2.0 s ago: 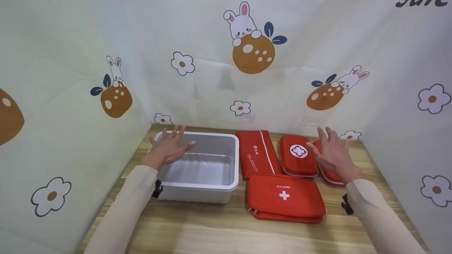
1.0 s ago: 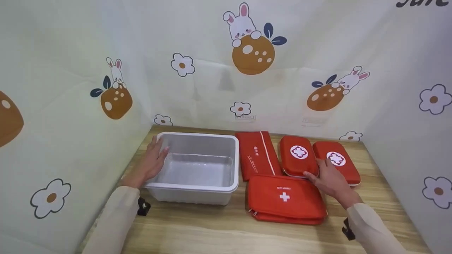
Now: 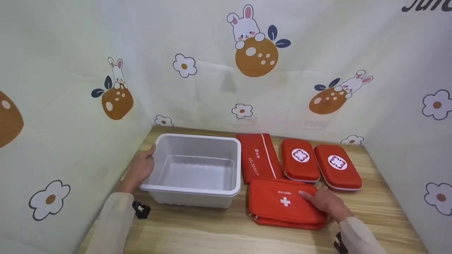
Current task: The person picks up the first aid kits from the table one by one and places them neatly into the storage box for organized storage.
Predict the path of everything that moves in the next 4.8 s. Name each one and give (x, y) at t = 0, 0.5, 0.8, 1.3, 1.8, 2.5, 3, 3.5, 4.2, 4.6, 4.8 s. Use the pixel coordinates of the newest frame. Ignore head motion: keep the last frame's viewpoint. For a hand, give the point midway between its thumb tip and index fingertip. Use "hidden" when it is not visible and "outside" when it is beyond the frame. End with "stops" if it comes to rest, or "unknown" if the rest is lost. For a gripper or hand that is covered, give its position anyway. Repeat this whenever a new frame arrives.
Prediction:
red soft first aid pouch with white cross: (286, 203) (286, 203) (286, 204) (286, 202) (287, 191) (292, 174) (291, 168) (279, 165) (258, 162) (245, 160) (240, 160)
right hand: (306, 192) (305, 200) (305, 201) (307, 195) (312, 183) (322, 168) (320, 162) (309, 158) (288, 157) (276, 156) (271, 156)

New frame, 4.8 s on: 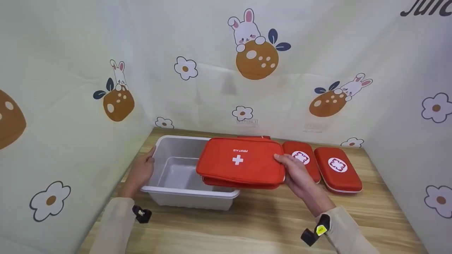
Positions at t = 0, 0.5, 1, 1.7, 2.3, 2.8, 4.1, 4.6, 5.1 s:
red soft first aid pouch with white cross: (240, 162) (224, 162) (211, 163) (197, 166) (191, 167) (191, 169) (191, 171) (193, 172) (194, 174)
right hand: (271, 158) (256, 158) (242, 158) (222, 157) (215, 158) (211, 161) (215, 160) (218, 167) (218, 174)

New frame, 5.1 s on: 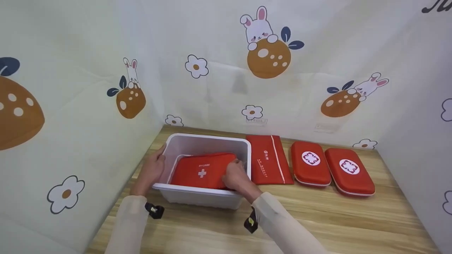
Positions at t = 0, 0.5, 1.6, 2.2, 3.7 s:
right hand: (227, 173) (219, 171) (261, 168) (300, 174) (362, 185)

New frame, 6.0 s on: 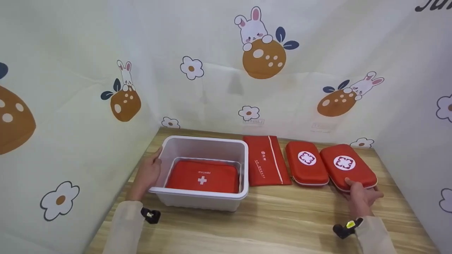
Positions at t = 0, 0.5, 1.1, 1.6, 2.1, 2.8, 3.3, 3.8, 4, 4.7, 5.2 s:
red hard first aid case with round emblem: (347, 167) (351, 163) (337, 153) (320, 147) (296, 144) (270, 142) (247, 148) (228, 153) (221, 154) (206, 161) (200, 167)
right hand: (360, 183) (363, 180) (350, 170) (337, 164) (318, 159) (293, 156) (272, 158) (254, 160) (248, 158) (229, 162) (220, 165)

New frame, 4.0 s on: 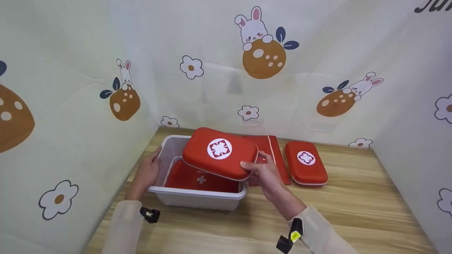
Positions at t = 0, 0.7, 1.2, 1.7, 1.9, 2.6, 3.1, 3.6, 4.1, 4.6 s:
red hard first aid case with round emblem: (220, 153) (205, 160) (199, 166) (201, 170) (202, 170) stops
right hand: (247, 158) (228, 161) (219, 165) (220, 168) (221, 171) (228, 164) (241, 160) (268, 158) (298, 165) (319, 168)

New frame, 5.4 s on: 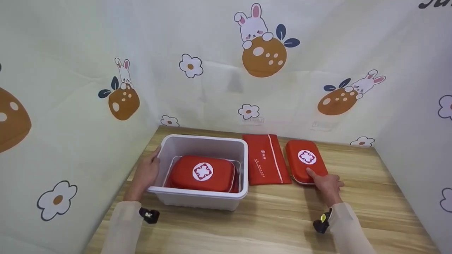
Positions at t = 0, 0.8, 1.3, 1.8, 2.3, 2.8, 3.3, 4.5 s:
red hard first aid case with round emblem: (307, 161) (306, 161) (305, 160) (305, 159) (301, 154) (291, 147) (276, 142) (223, 151)
right hand: (318, 178) (317, 176) (315, 175) (315, 173) (312, 166) (307, 159) (295, 152) (245, 150)

